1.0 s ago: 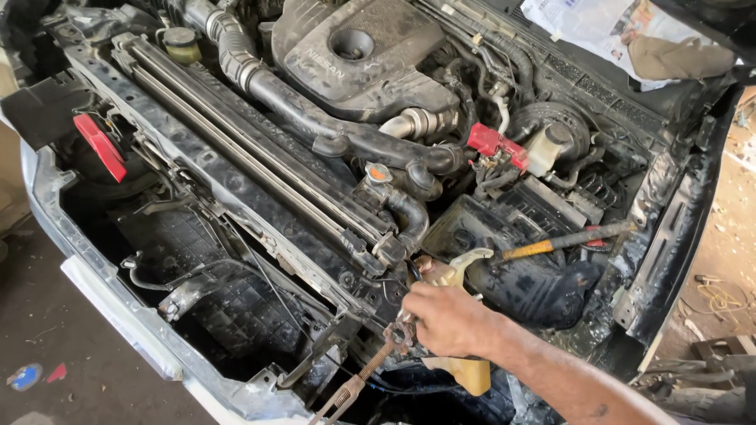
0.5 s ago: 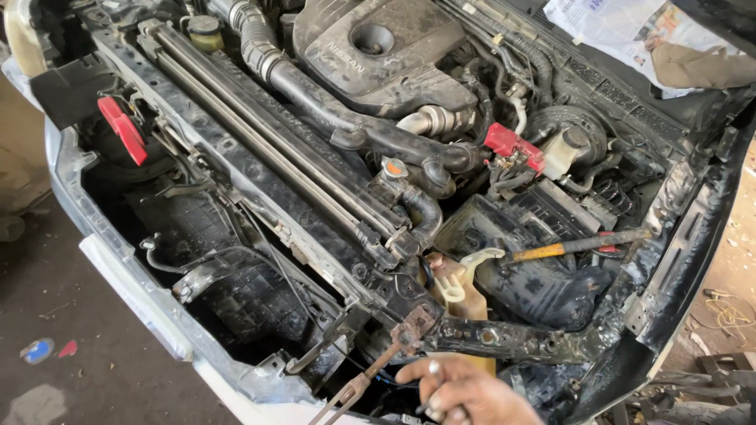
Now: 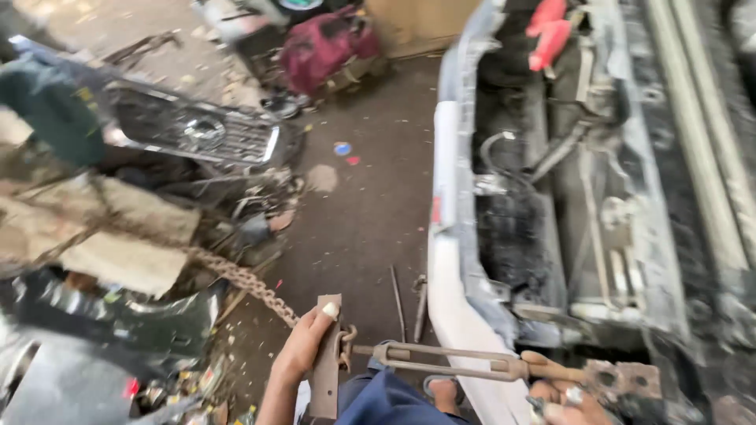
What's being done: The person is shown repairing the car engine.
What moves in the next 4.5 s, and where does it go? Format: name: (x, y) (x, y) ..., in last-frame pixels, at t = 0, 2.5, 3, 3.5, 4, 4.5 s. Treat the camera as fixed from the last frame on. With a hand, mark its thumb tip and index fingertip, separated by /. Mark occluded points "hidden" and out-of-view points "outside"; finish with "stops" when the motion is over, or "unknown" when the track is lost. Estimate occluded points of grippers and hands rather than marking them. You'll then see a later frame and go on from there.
silver ring wrench: (569, 397) outside outside outside outside outside
left hand: (330, 313)/(340, 320) (528, 352)/(539, 344) (695, 290)/(686, 278) (694, 289)/(684, 278) (694, 286)/(686, 276) (696, 282)/(686, 274)
right hand: (512, 378)/(495, 345) outside outside (717, 424)/outside (719, 424)/outside outside

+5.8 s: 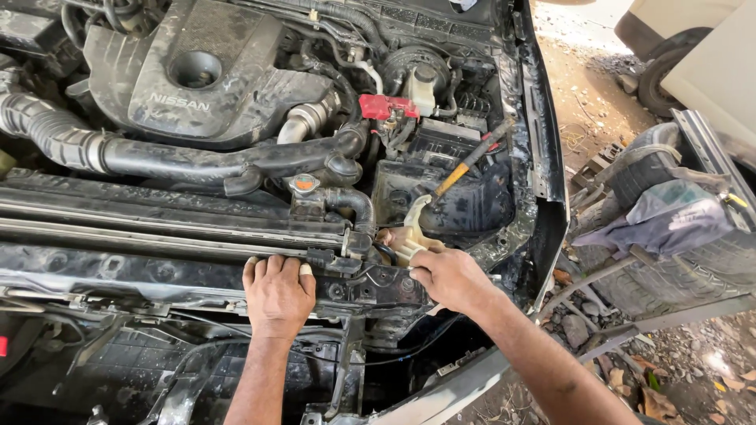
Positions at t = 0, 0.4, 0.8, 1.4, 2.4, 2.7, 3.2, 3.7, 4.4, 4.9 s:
silver ring wrench: (412, 273) (411, 283) (408, 282) (415, 297) (417, 290) (427, 279) (403, 295) (407, 291) (417, 281) (416, 274)
left hand: (305, 269)/(297, 267) (307, 269)/(296, 268) (306, 268)/(295, 268) (305, 269)/(295, 270) (408, 293)/(402, 280) (405, 299)/(402, 279) (368, 288)/(363, 270) (322, 269)/(295, 246) stops
right hand: (413, 276)/(415, 269) (410, 287)/(408, 279) (409, 284)/(405, 279) (421, 309)/(416, 284) (427, 303)/(416, 279) (416, 290)/(419, 280) (406, 292)/(415, 283) (402, 292)/(408, 280) stops

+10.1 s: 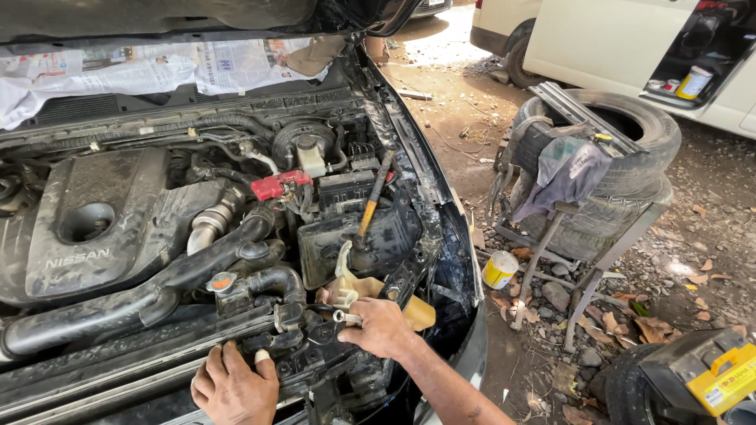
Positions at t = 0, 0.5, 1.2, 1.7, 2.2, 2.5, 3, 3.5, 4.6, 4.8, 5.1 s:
silver ring wrench: (347, 318) (349, 320) (349, 319) (347, 319) (345, 324) (348, 323) (351, 327) (362, 315) (355, 330) (360, 334) (360, 334)
right hand: (342, 341)/(349, 326) (342, 341)/(345, 325) (344, 340)/(344, 326) (341, 341)/(345, 321) (343, 337)/(347, 327) (343, 339)/(343, 328) (347, 342)/(345, 329) (372, 321)/(371, 314) (365, 329)/(357, 326) (370, 339)/(362, 336) (376, 355)/(363, 330)

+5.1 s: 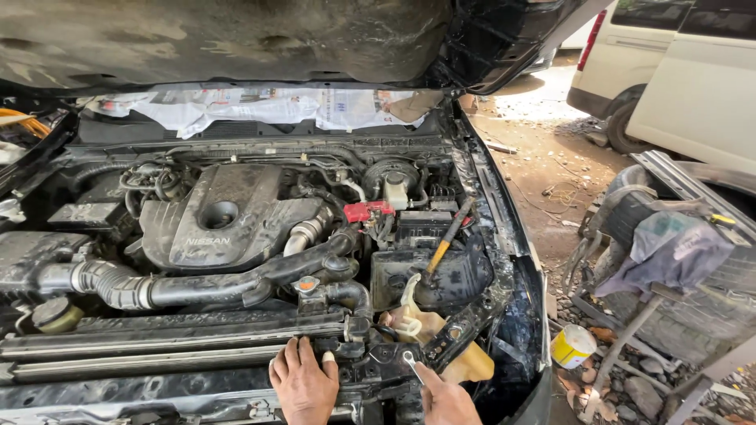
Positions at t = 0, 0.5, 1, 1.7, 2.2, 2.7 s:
right hand: (425, 391)/(417, 363) (433, 382)/(419, 358) (424, 367)/(420, 361) (427, 360)/(421, 352) (423, 357)/(416, 353) (432, 391)/(428, 383)

